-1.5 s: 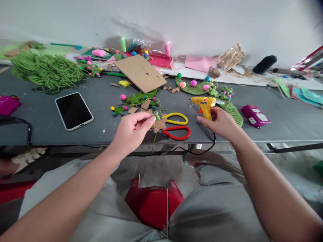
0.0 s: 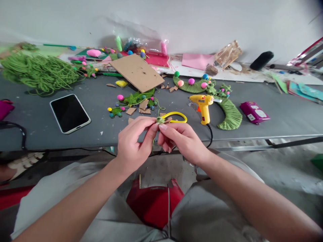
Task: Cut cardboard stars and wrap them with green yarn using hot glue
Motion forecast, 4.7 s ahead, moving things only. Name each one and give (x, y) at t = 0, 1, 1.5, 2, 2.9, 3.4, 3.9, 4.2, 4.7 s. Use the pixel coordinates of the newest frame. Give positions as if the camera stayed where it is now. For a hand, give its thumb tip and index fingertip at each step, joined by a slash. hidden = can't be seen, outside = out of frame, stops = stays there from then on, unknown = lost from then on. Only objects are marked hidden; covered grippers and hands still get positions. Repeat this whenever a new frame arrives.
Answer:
cardboard star partly wrapped in green yarn: (161, 122) (161, 123) (161, 122) (160, 121) (161, 125) (163, 129) (163, 131) stops
left hand: (156, 127)/(159, 126) (157, 127)/(161, 126) (157, 128)/(162, 127) (156, 125)/(157, 121) (160, 120)/(158, 122) (164, 124)/(162, 123) (166, 127)/(164, 126) (166, 127)/(164, 127) (163, 127)/(163, 128)
right hand: (159, 124)/(160, 145) (161, 123)/(160, 145) (162, 122)/(160, 145) (163, 124)/(164, 144) (186, 112)/(184, 121) (176, 117)/(170, 117) (166, 127)/(164, 127) (171, 121)/(170, 126) (181, 110)/(184, 118)

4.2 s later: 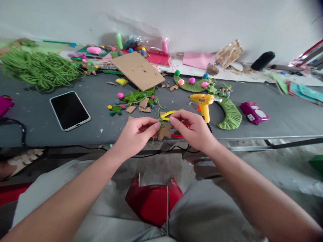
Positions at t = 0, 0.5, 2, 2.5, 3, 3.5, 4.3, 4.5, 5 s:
left hand: (165, 126)/(164, 125) (163, 126)/(162, 126) (164, 129)/(164, 126) (162, 127)/(162, 126) (162, 129)/(162, 129) (162, 130)/(162, 130) (162, 134)/(165, 132) stops
right hand: (170, 119)/(170, 125) (181, 109)/(184, 117) (172, 123)/(168, 124) (165, 130)/(165, 131) (166, 129)/(165, 133) (166, 130)/(166, 134) (169, 132)/(168, 137) stops

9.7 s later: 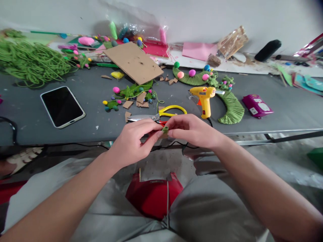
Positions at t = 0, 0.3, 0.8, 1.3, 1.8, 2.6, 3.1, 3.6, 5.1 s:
cardboard star partly wrapped in green yarn: (165, 132) (165, 132) (166, 132) (165, 132) (165, 133) (164, 135) (165, 135) (164, 135) (112, 122)
left hand: (161, 133)/(164, 132) (160, 133)/(163, 132) (162, 134)/(164, 133) (162, 135)/(164, 133) (162, 134)/(163, 136) (160, 136)/(160, 139) (161, 136)/(160, 138) (160, 135)/(159, 137) (122, 104)/(122, 106)
right hand: (169, 134)/(165, 133) (169, 134)/(166, 132) (168, 133)/(165, 133) (168, 133)/(165, 134) (167, 135)/(165, 135) (166, 137)/(166, 134) (167, 137)/(168, 132) (169, 136)/(170, 132) (165, 119)/(169, 130)

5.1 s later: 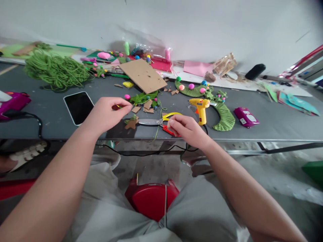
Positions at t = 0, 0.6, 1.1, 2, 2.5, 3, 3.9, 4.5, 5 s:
cardboard star partly wrapped in green yarn: (132, 123) (132, 123) (132, 123) (132, 123) (131, 123) (142, 123) (153, 128) (137, 115) (136, 112)
left hand: (135, 109)/(134, 110) (166, 128)/(162, 133) (162, 125)/(157, 133) (160, 148)/(160, 150) (134, 129)/(129, 119) (140, 129)/(141, 121) (149, 133)/(155, 129) (141, 123)/(136, 116) (140, 120)/(132, 112)
right hand: (169, 122)/(172, 131) (163, 130)/(172, 134) (161, 130)/(169, 134) (169, 126)/(172, 133) (165, 129)/(170, 135) (161, 127)/(161, 122) (156, 133)/(158, 133) (174, 127)/(171, 121) (177, 124)/(175, 123)

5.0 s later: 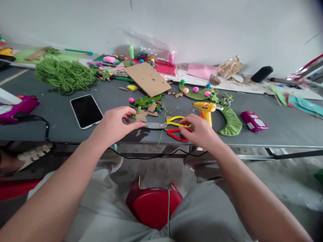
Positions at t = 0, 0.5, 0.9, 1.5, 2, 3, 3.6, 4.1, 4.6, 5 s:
yellow hot glue gun: (205, 110) (205, 110) (204, 107) (187, 121) (184, 123) stops
cardboard star partly wrapped in green yarn: (141, 116) (152, 109) (158, 109) (158, 111) (157, 111) (157, 111) (157, 110) (158, 111) (158, 111) (156, 109)
left hand: (145, 123)/(136, 116) (158, 116)/(153, 113) (163, 113)/(160, 114) (162, 114)/(160, 115) (162, 115)/(160, 116) (162, 115)/(160, 117) (161, 114)/(159, 114) (162, 115)/(159, 117) (162, 115)/(158, 117) (159, 113)/(157, 114)
right hand: (182, 128)/(180, 127) (207, 121)/(216, 128) (198, 114)/(201, 115) (178, 126)/(175, 127) (173, 128)/(172, 129) (173, 128)/(174, 133) (172, 129)/(171, 132) stops

